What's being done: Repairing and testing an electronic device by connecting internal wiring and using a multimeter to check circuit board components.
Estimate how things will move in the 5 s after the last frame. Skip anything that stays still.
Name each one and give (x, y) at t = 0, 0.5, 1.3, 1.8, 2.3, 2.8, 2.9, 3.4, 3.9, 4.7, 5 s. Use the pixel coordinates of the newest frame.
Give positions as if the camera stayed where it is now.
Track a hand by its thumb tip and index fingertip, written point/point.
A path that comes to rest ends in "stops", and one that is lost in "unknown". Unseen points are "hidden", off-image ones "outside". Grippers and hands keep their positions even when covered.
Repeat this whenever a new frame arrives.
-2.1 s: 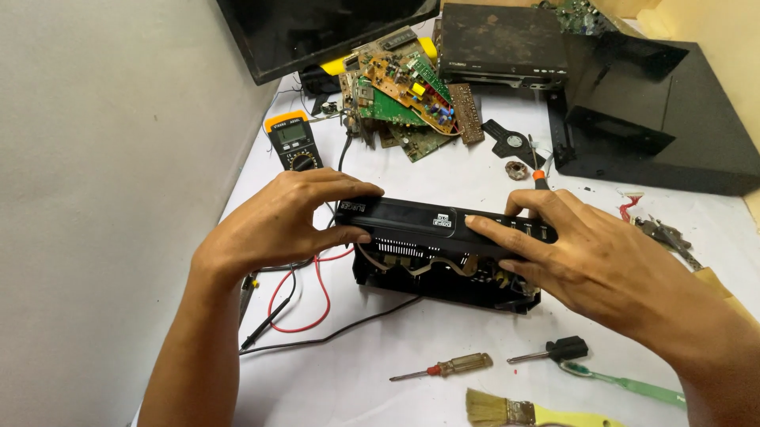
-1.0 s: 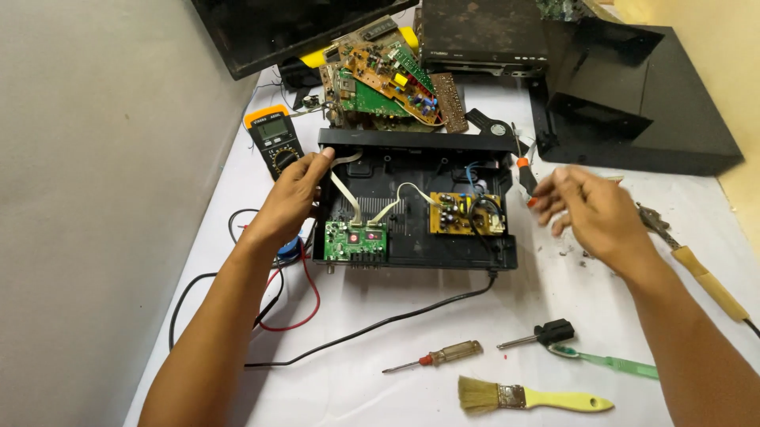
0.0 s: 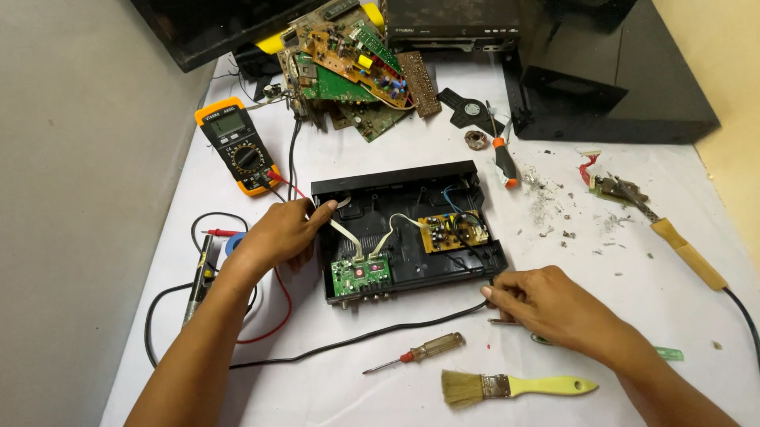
black multimeter probe: (236, 324) (236, 324) (236, 324) (236, 324) (236, 324) (236, 324) (236, 324) (236, 324) (236, 324) (193, 283) (186, 267)
left hand: (336, 204)/(309, 240) (391, 237)/(386, 227) (322, 232)/(321, 233) (336, 306)/(326, 277) (330, 301)/(324, 269) (296, 365)/(301, 334) (281, 361)/(287, 333) (294, 335)/(291, 322) (190, 255)/(189, 248) (168, 216)/(169, 222) (219, 240)/(222, 224)
right hand: (486, 291)/(505, 318) (474, 264)/(482, 250) (542, 268)/(540, 265) (544, 342)/(533, 318) (553, 332)/(546, 313) (654, 293)/(655, 279) (668, 290)/(670, 280) (584, 289)/(587, 276) (494, 373)/(483, 352) (487, 374)/(475, 352) (469, 378)/(458, 356)

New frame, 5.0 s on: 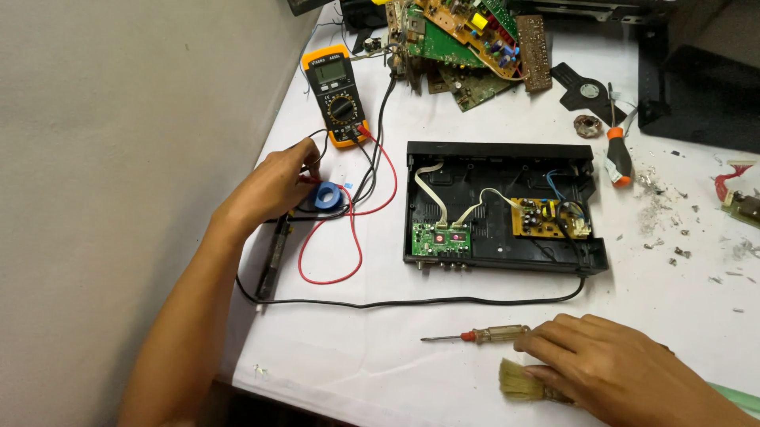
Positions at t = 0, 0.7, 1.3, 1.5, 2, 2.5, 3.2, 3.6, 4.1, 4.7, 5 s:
black multimeter probe: (274, 205) (268, 159) (238, 144) (243, 140) (303, 173) (307, 182) (305, 178) (302, 182) (293, 184) (252, 160) (327, 170)
black power cord with plug: (395, 64) (395, 64) (395, 64) (395, 64) (395, 64) (396, 75) (423, 55) (601, 91) (654, 210) (531, 303) (395, 267)
left hand: (305, 185)/(311, 171) (258, 110)/(275, 130) (231, 122)/(232, 127) (238, 120)/(243, 127) (317, 166)/(305, 177) (324, 212)/(307, 184) (322, 208)/(310, 184) (316, 210)/(307, 184) (291, 217)/(289, 198) (230, 116)/(255, 147) (339, 173)/(329, 170)
right hand: (529, 375)/(521, 351) (586, 280)/(598, 254) (387, 156)/(393, 153) (369, 189)/(372, 183) (399, 127)/(384, 127) (397, 131)/(397, 137) (380, 162)/(380, 169) (447, 180)/(442, 189) (506, 190)/(485, 183) (437, 328)/(404, 308) (387, 308)/(354, 312)

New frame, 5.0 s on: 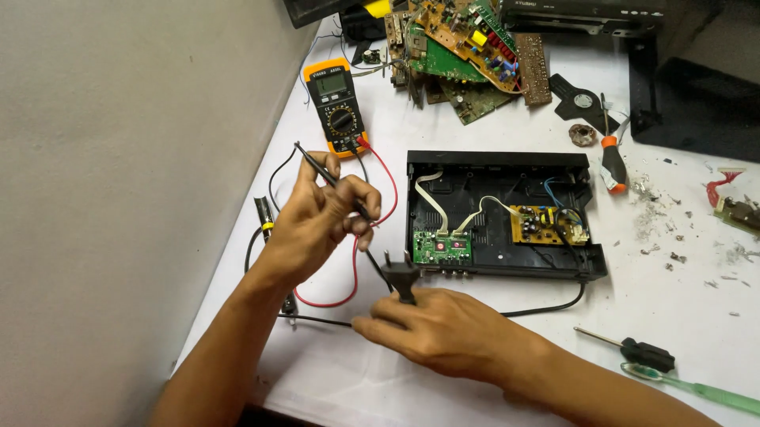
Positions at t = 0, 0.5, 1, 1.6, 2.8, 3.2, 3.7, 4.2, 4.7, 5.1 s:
black multimeter probe: (332, 181) (334, 195) (326, 194) (264, 176) (223, 162) (296, 181) (352, 212) (295, 182) (303, 187) (302, 187)
red multimeter probe: (329, 188) (329, 188) (329, 188) (329, 188) hidden (597, 266) (560, 264) (534, 231) (506, 232) (504, 230)
black power cord with plug: (401, 276) (390, 249) (374, 248) (313, 228) (258, 199) (332, 229) (388, 272) (326, 227) (335, 238) (333, 236)
left hand: (348, 185)/(337, 181) (369, 223)/(330, 191) (363, 225)/(322, 191) (295, 203)/(261, 165) (244, 178)/(221, 149) (316, 209)/(295, 172) (372, 255)/(353, 210) (314, 209)/(294, 176) (321, 221)/(303, 183) (320, 222)/(302, 184)
right hand: (395, 318)/(362, 322) (383, 311)/(345, 296) (377, 306)/(339, 294) (383, 358)/(366, 324) (388, 114)/(385, 113) (604, 211)/(581, 215) (589, 220)/(574, 238) (538, 225)/(542, 227) (497, 250)/(499, 237) (497, 243)/(497, 236)

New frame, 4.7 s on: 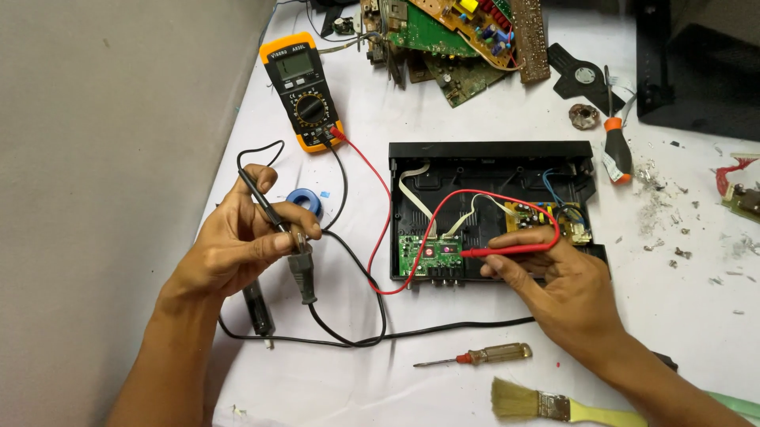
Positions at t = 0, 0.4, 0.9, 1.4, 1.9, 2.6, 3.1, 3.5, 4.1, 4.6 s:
red multimeter probe: (505, 250) (503, 246) (578, 214) (698, 187) (629, 244) (617, 254) (590, 241) (585, 239) (579, 243) (578, 243)
black power cord with plug: (303, 272) (301, 275) (296, 268) (293, 277) (293, 279) (292, 289) (299, 281) (305, 280) (314, 275) (315, 274)
left hand: (289, 243)/(264, 196) (287, 245)/(263, 199) (280, 238)/(258, 198) (278, 245)/(260, 201) (282, 246)/(262, 204) (283, 251)/(259, 213) (290, 252)/(267, 215) (294, 249)/(270, 211) (302, 245)/(275, 205) (304, 246)/(275, 205)
right hand: (493, 265)/(495, 248) (492, 255)/(493, 245) (573, 220)/(579, 214) (714, 169)/(684, 186) (613, 270)/(613, 261) (610, 264)/(613, 254) (588, 261)/(586, 256) stops

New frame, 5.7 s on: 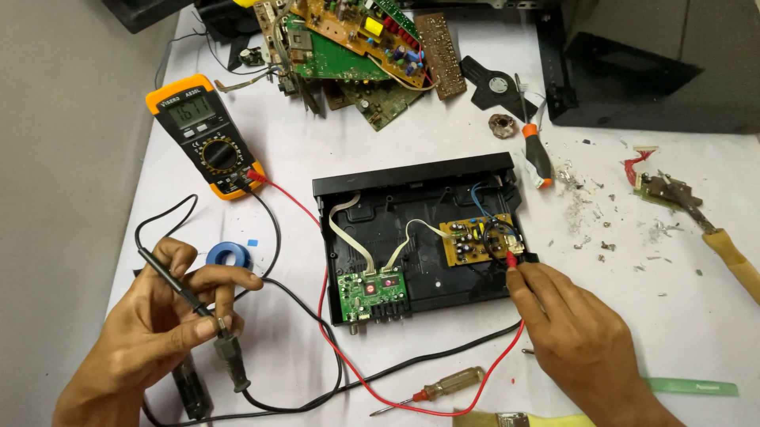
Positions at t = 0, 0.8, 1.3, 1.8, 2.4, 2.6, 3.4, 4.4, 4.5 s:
red multimeter probe: (512, 261) (511, 261) (512, 261) (512, 262) (512, 261) (512, 262) (532, 268) (522, 264) (521, 265)
right hand: (534, 289)/(513, 273) (530, 287)/(511, 272) (533, 287)/(514, 272) (531, 283)/(516, 268) (525, 284)/(516, 275) (532, 291)/(512, 273) (540, 279)/(541, 261) (536, 279)/(530, 259) (537, 279)/(531, 260)

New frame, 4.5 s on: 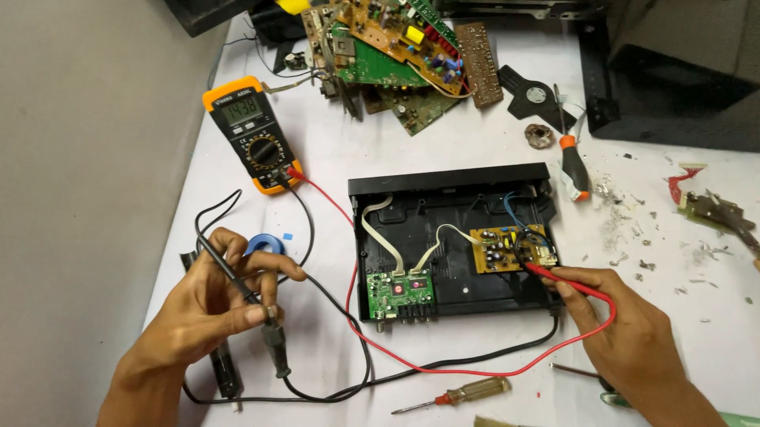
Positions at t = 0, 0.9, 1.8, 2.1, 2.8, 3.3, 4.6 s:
red multimeter probe: (551, 276) (551, 277) (552, 276) (553, 277) (515, 281) (517, 278) (509, 285)
right hand: (568, 292)/(562, 272) (568, 292)/(562, 271) (568, 291)/(562, 271) (569, 290)/(562, 273) (528, 305)/(522, 293) (529, 303)/(529, 287) (525, 310)/(519, 294)

